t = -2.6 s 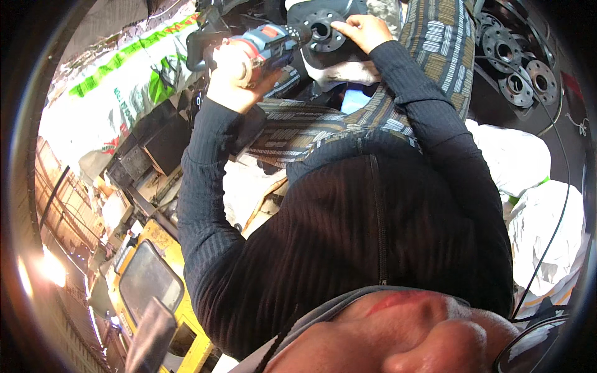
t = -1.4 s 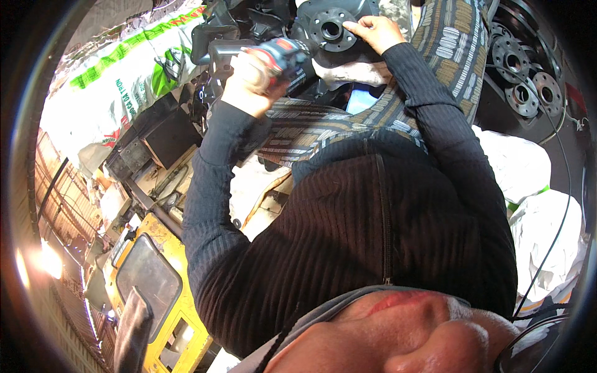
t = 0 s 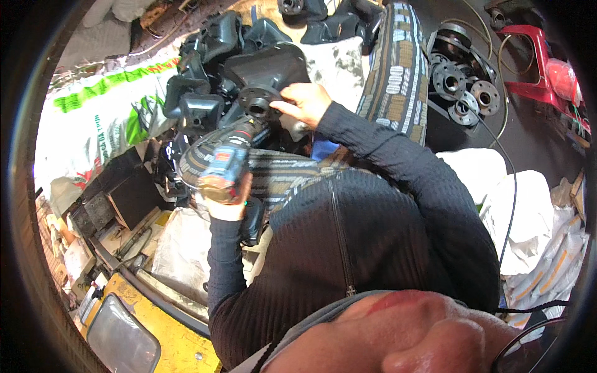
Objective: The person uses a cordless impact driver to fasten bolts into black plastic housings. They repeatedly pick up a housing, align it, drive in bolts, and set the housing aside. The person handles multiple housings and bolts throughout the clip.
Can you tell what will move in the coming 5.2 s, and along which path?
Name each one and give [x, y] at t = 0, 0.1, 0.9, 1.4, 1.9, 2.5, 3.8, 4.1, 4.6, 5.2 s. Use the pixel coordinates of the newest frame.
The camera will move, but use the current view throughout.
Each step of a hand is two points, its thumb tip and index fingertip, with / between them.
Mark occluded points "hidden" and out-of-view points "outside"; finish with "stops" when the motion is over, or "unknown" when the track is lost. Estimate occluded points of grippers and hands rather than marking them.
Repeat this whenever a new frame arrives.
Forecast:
blue and red cordless impact driver: [229, 166] [213, 172] [276, 183] stops
black plastic housing with metal flange: [263, 76] [260, 76] hidden hidden hidden hidden outside outside hidden hidden
black plastic housing: [264, 35] [264, 35] [264, 35] [272, 37] [269, 38] [240, 28] [307, 88] [313, 89] [313, 89] [320, 96]
handful of small silver bolts: hidden hidden hidden hidden hidden hidden hidden [376, 70] [426, 144] [357, 82]
left hand: [244, 175]/[230, 166] [232, 185]/[223, 176] [238, 109]/[233, 92] [258, 53]/[250, 42] [243, 49]/[237, 45] [260, 82]/[270, 70] [308, 80]/[304, 74] [326, 41]/[322, 37] [447, 90]/[445, 84] [305, 91]/[299, 86]
right hand: [276, 108]/[288, 103] [268, 105]/[279, 98] outside/[344, 0] [353, 8]/[358, 11] [357, 14]/[361, 16] [370, 51]/[375, 52] [335, 19]/[338, 21] [367, 40]/[366, 56] [427, 121]/[417, 125] [352, 58]/[342, 57]

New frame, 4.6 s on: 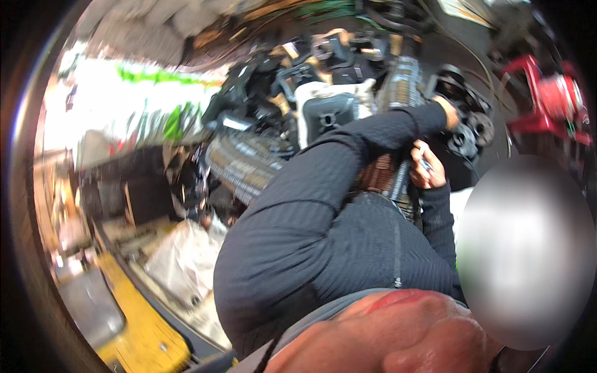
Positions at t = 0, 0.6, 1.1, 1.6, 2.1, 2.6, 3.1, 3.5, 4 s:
black plastic housing: [329, 117] [338, 124] [329, 113] [331, 125] [331, 124] [331, 123] [334, 124] stops
round metal flange with holes: hidden [333, 116] [327, 123] [330, 121] [330, 122] [322, 107] [311, 107] stops
handful of small silver bolts: [424, 165] [368, 113] hidden hidden hidden [364, 117] [360, 120] hidden hidden
left hand: [446, 126]/[445, 121] [326, 120]/[322, 116] [333, 125]/[332, 120] [312, 116]/[310, 116] [319, 118]/[315, 115] [306, 108]/[313, 109] [297, 109]/[306, 112] stops
right hand: [425, 145]/[416, 147] [364, 92]/[357, 92] [341, 116]/[339, 117] [358, 108]/[351, 111] [343, 115]/[348, 122] [357, 105]/[347, 102] [356, 103]/[348, 100] [351, 103]/[343, 100] [349, 103]/[341, 101]

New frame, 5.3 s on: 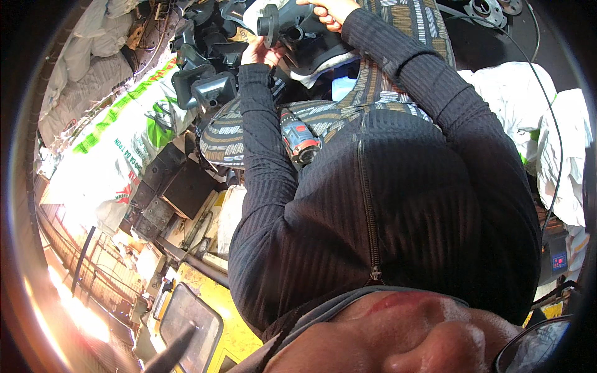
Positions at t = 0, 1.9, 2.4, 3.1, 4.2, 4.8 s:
blue and red cordless impact driver: [298, 136] [298, 136] [300, 139] [218, 72] [229, 55] [246, 62]
black plastic housing: [310, 37] [300, 39] [297, 37] [293, 32] [294, 31] [292, 27]
round metal flange with holes: [270, 25] [302, 34] [299, 34] [296, 36] stops
left hand: [256, 38]/[270, 36] [284, 28]/[288, 25] [303, 159]/[280, 125] [246, 81]/[235, 75] [250, 72]/[235, 58] [256, 78]/[250, 66]
right hand: [304, 0]/[305, 3] [314, 22]/[333, 27] [311, 24]/[326, 22] [306, 26]/[319, 21] [304, 27]/[317, 23] [306, 32]/[317, 27]

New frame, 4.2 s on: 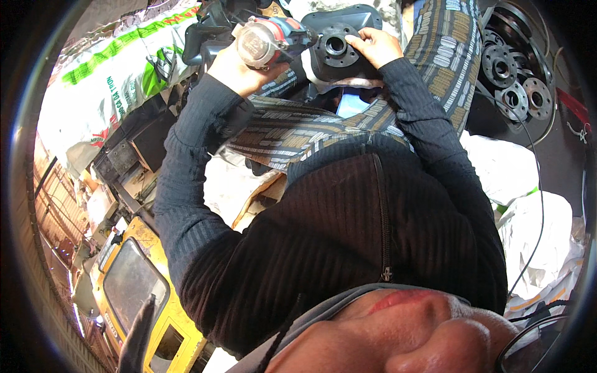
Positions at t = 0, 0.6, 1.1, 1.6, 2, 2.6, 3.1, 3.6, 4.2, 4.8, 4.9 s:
blue and red cordless impact driver: [271, 42] [280, 62] [267, 57] [283, 88] [291, 91] [289, 106] [268, 93] [286, 86] [296, 87] [289, 77] [284, 75]
handful of small silver bolts: hidden hidden hidden [381, 62] [371, 73] [358, 83] hidden hidden hidden hidden hidden
left hand: [282, 67]/[272, 44] [282, 72]/[280, 56] [287, 86]/[271, 56] [295, 122]/[287, 94] [302, 128]/[292, 94] [291, 133]/[287, 108] [283, 118]/[270, 91] [283, 110]/[281, 83] [288, 95]/[296, 62] [295, 100]/[283, 74] [295, 103]/[284, 78]
right hand: [346, 39]/[358, 38] [347, 45]/[357, 42] [358, 34]/[364, 31] [376, 40]/[358, 32] [365, 54]/[345, 48] [350, 62]/[335, 62] [371, 57]/[364, 61] [358, 50]/[361, 54] [354, 53]/[358, 57] [356, 52]/[358, 54] [367, 50]/[362, 51]

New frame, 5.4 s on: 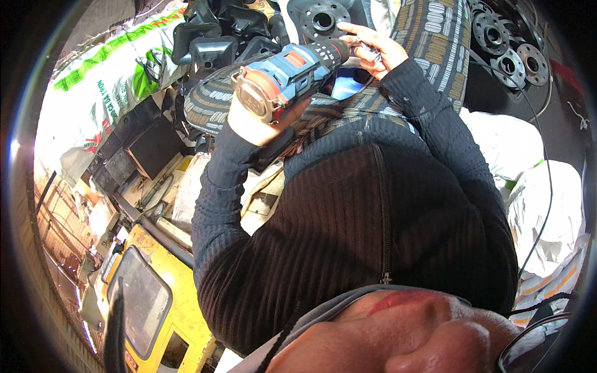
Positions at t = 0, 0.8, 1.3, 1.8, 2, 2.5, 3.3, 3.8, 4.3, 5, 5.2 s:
blue and red cordless impact driver: [285, 79] [292, 88] [290, 90] [291, 63] [298, 60] [297, 58] [290, 84] [296, 83] [297, 86] [274, 45] [279, 37]
left hand: [303, 107]/[293, 73] [301, 111]/[300, 72] [300, 112]/[295, 62] [289, 85]/[285, 47] [293, 79]/[293, 41] [302, 76]/[296, 46] [309, 107]/[303, 83] [312, 105]/[309, 83] [313, 100]/[312, 66] [282, 63]/[276, 36] [280, 58]/[280, 34]
right hand: [359, 35]/[343, 28] [351, 37]/[335, 36] [360, 35]/[344, 38] [334, 42]/[339, 52] [333, 44]/[339, 55] [331, 47]/[339, 52] [367, 33]/[352, 29] [367, 30]/[359, 21] [358, 27]/[352, 20] [364, 24]/[356, 24] [346, 23]/[344, 29]

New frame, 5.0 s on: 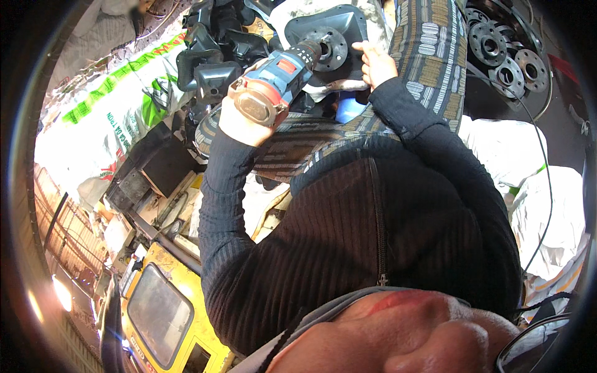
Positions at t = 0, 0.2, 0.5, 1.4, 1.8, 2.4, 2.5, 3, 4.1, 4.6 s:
blue and red cordless impact driver: [275, 82] [279, 71] [282, 61] [276, 63] [305, 160] [300, 151] stops
black plastic housing: [326, 42] [326, 41] [326, 38] [327, 42] outside outside outside outside outside outside
black plastic housing: hidden hidden hidden outside outside outside outside [225, 9] [335, 51] [335, 54]
round metal flange with holes: [326, 49] [325, 50] [324, 48] [323, 48] outside outside outside outside outside outside
left hand: [284, 101]/[275, 74] [282, 94]/[279, 70] [283, 85]/[274, 65] [288, 87]/[279, 59] [297, 186]/[290, 150] [275, 2]/outside outside [233, 13]/[225, 12] [307, 61]/[307, 49] [301, 50]/[302, 42]
right hand: [361, 46]/[353, 46] [343, 48]/[342, 53] [336, 54]/[338, 59] [335, 50]/[344, 57] outside outside outside outside unknown

